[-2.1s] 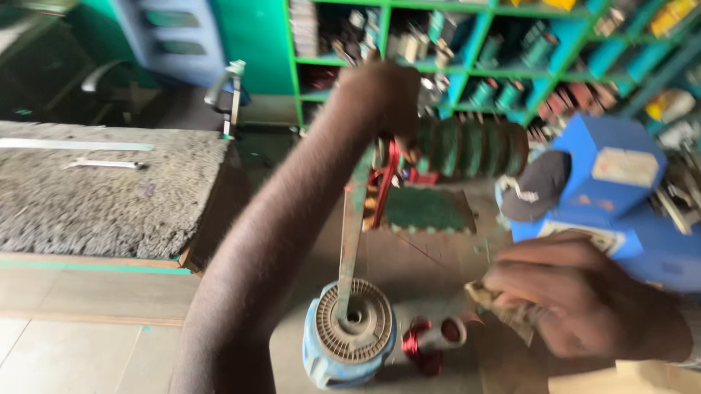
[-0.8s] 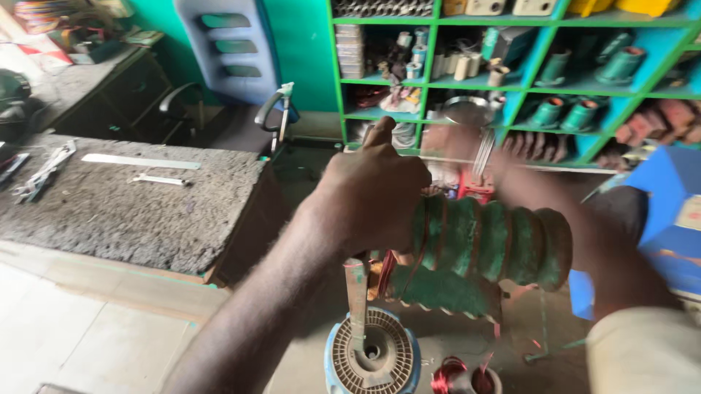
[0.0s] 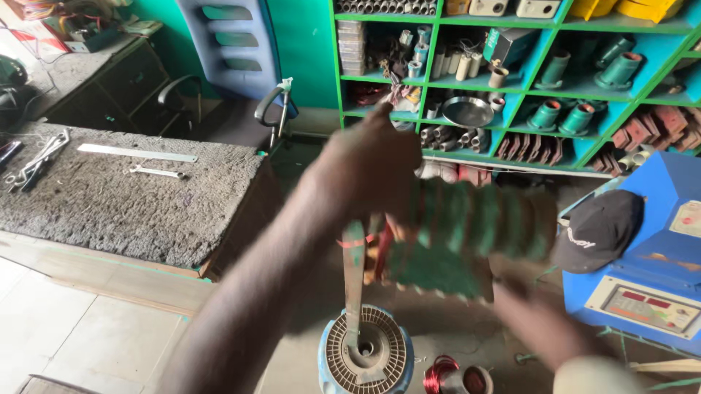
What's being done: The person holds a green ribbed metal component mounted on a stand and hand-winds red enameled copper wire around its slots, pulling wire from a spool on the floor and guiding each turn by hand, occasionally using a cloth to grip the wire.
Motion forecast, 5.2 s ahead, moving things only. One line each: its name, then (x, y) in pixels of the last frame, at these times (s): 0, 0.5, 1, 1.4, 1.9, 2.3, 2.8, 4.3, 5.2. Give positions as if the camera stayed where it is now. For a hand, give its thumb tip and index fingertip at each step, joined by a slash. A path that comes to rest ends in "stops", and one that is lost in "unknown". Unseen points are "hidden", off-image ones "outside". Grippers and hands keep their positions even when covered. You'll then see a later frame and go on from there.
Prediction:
green ribbed coil former on metal bar: (455, 235) (458, 229) (436, 182) (444, 225) (456, 242) (443, 192) (442, 220) (443, 184) (458, 239)
red enameled copper wire: (384, 252) (396, 245) (383, 204) (378, 241) (402, 256) (393, 212) (392, 231) (394, 206) (403, 249)
small brown cloth: hidden (462, 7) (447, 368) (446, 206) (444, 56) hidden hidden hidden (456, 31)
left hand: (403, 237)/(391, 188) (405, 221)/(396, 176) (396, 179)/(380, 145) (380, 219)/(371, 181) (401, 228)/(391, 181) (397, 188)/(386, 156) (387, 220)/(397, 175) (398, 178)/(398, 145) (395, 232)/(401, 176)
right hand: (396, 222)/(387, 216) (479, 54)/(467, 43) (481, 313)/(470, 308) (395, 241)/(386, 235) (450, 80)/(440, 70) (462, 373)/(453, 369) (414, 241)/(407, 234) (450, 356)/(444, 351) (467, 69)/(459, 58)

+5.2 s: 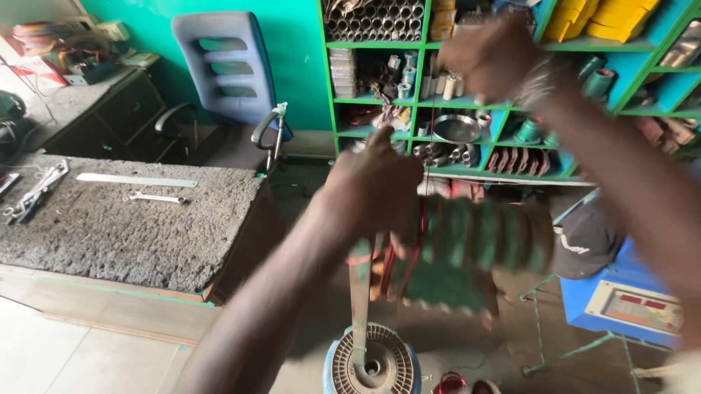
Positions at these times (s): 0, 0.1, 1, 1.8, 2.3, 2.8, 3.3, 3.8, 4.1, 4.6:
green ribbed coil former on metal bar: (458, 250) (459, 262) (432, 205) (441, 204) (446, 217) (454, 256) (450, 237) (443, 213) (454, 221) (444, 211)
red enameled copper wire: (405, 263) (407, 273) (393, 228) (399, 231) (404, 235) (410, 265) (404, 247) (400, 231) (413, 249) (403, 228)
small brown cloth: (442, 60) (438, 96) (401, 393) (397, 371) (395, 359) (505, 291) (443, 162) (408, 370) stops
left hand: (398, 246)/(401, 192) (394, 254)/(398, 204) (381, 211)/(394, 164) (395, 201)/(393, 168) (395, 212)/(411, 172) (393, 250)/(400, 202) (396, 239)/(416, 189) (390, 210)/(410, 168) (407, 212)/(403, 171) (392, 203)/(403, 172)
right hand: (455, 93)/(447, 83) (416, 170)/(408, 163) (407, 381)/(403, 373) (482, 322)/(485, 309) (399, 353)/(399, 344) (393, 196)/(396, 190) (439, 166)/(439, 162) (408, 360)/(405, 352) (537, 130)/(533, 119) (419, 367)/(416, 360)

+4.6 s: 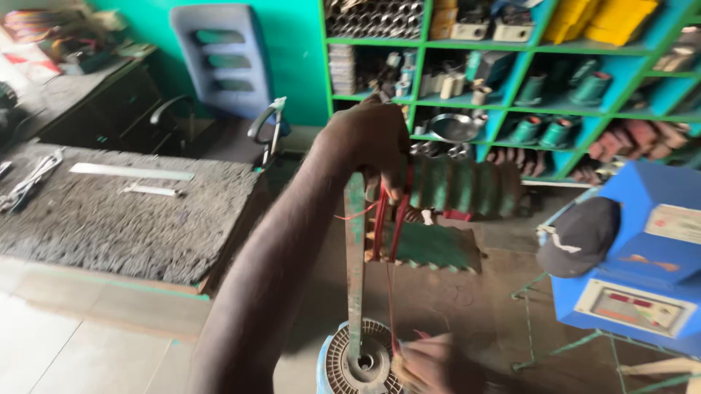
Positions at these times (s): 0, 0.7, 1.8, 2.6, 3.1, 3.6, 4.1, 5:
green ribbed coil former on metal bar: (438, 208) (444, 204) (459, 243) (450, 231) (465, 248) (453, 208) (445, 200) (450, 221)
red enameled copper wire: (398, 224) (403, 222) (419, 254) (412, 246) (422, 258) (415, 226) (409, 221) (411, 234)
small brown cloth: (401, 367) (401, 380) hidden hidden (453, 93) (477, 289) (397, 369) hidden
left hand: (388, 199)/(400, 169) (397, 198)/(401, 171) (405, 237)/(410, 190) (401, 226)/(411, 187) (413, 233)/(423, 186) (410, 203)/(405, 162) (402, 194)/(396, 165) (403, 215)/(397, 176)
right hand: (411, 360)/(408, 353) (416, 368)/(415, 363) (433, 149)/(433, 143) (411, 255)/(408, 250) (457, 118)/(453, 110) (510, 261)/(501, 254) (410, 358)/(408, 355) (489, 137)/(486, 118)

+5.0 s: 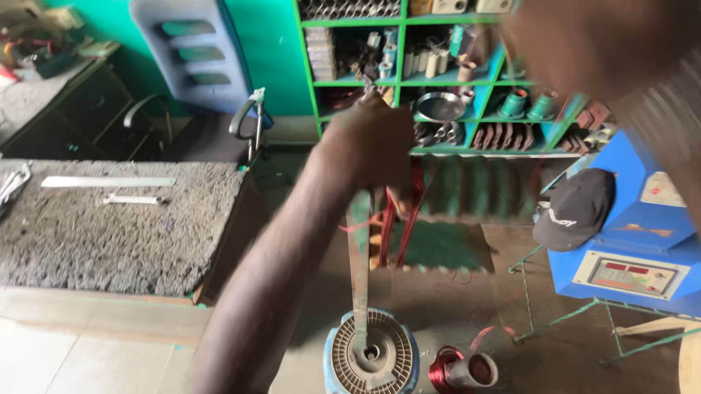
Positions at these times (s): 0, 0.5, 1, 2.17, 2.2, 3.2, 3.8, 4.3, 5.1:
green ribbed coil former on metal bar: (449, 208) (441, 203) (451, 215) (471, 249) (471, 255) (444, 206) (454, 238) (465, 224) (437, 204)
red enameled copper wire: (409, 224) (393, 216) (386, 226) (419, 249) (418, 255) (401, 222) (404, 241) (424, 233) (402, 210)
small brown cloth: hidden hidden hidden (457, 37) (443, 62) (386, 302) hidden hidden (409, 208)
left hand: (399, 206)/(389, 164) (387, 210)/(399, 168) (385, 219)/(400, 184) (410, 245)/(408, 197) (409, 244)/(411, 196) (391, 207)/(401, 163) (392, 238)/(417, 183) (411, 224)/(423, 181) (394, 189)/(404, 138)
right hand: (485, 115)/(480, 94) (435, 159)/(432, 155) (493, 180)/(493, 171) (495, 74)/(474, 54) (476, 99)/(455, 82) (407, 306)/(386, 289) (423, 193)/(407, 180) (559, 183)/(532, 168) (425, 178)/(421, 175)

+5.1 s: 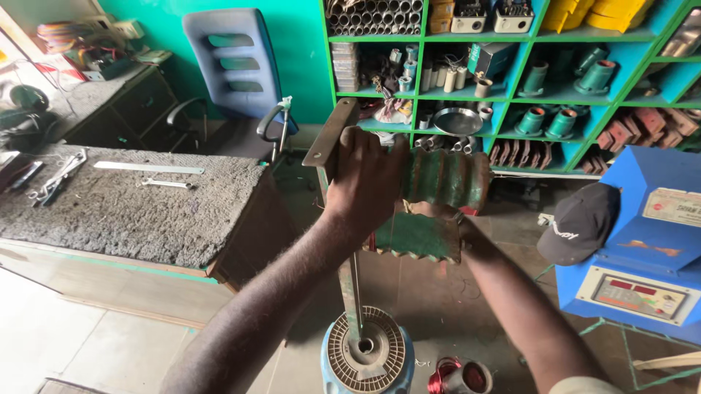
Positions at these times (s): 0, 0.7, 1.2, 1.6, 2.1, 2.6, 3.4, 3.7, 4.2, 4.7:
green ribbed coil former on metal bar: (422, 197) (437, 190) (432, 194) (436, 210) (424, 168) (406, 158) (425, 187) (420, 184) (429, 203) (427, 213)
red enameled copper wire: (401, 208) (404, 244) (392, 270) (429, 161) (403, 209) (390, 201) (407, 219) (397, 235) (406, 245) (425, 160)
small brown cloth: (407, 207) (465, 392) (390, 303) (447, 43) (460, 241) (453, 164) (444, 49) (390, 298) (474, 246) (438, 47)
left hand: (385, 181)/(394, 136) (414, 164)/(411, 156) (411, 176)/(412, 138) (414, 186)/(412, 151) (410, 148)/(407, 124) (387, 142)/(387, 130) (410, 163)/(406, 136) (401, 170)/(401, 140) (408, 192)/(413, 156) (409, 187)/(414, 150)
right hand: (423, 180)/(420, 177) (497, 342)/(500, 326) (402, 291)/(403, 289) (457, 87)/(464, 79) (477, 228)/(481, 221) (422, 322)/(429, 318) (460, 108)/(460, 97) (408, 290)/(406, 281) (409, 202)/(405, 192) (447, 92)/(436, 77)

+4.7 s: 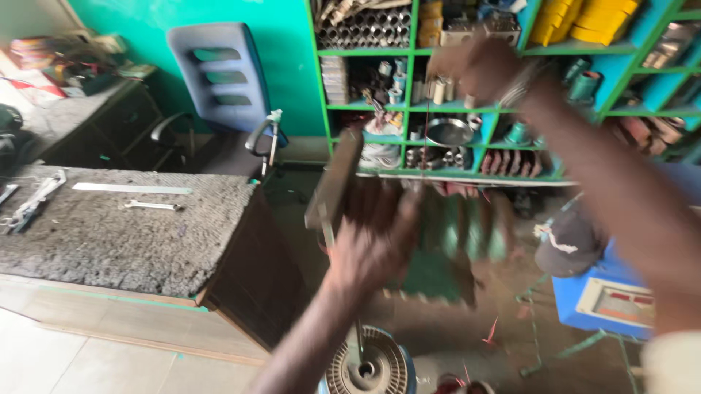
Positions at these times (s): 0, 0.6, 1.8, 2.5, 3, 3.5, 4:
green ribbed coil former on metal bar: (429, 241) (427, 223) (405, 188) (417, 209) (422, 197) (422, 230) (431, 236)
red enameled copper wire: (423, 181) (399, 253) (390, 225) (399, 245) (399, 235) (396, 252) (416, 251)
small brown cloth: (433, 66) (445, 65) (452, 302) (437, 358) (429, 389) (433, 236) (437, 92)
left hand: (409, 212)/(413, 176) (400, 201)/(402, 157) (392, 173)/(389, 132) (406, 188)/(402, 140) (408, 179)/(407, 153) (403, 218)/(399, 179) (416, 207)/(408, 162)
right hand: (443, 112)/(432, 96) (466, 120)/(446, 102) (473, 264)/(460, 252) (466, 195)/(473, 188) (438, 381)/(448, 382) (396, 243)/(404, 241) (436, 125)/(443, 120)

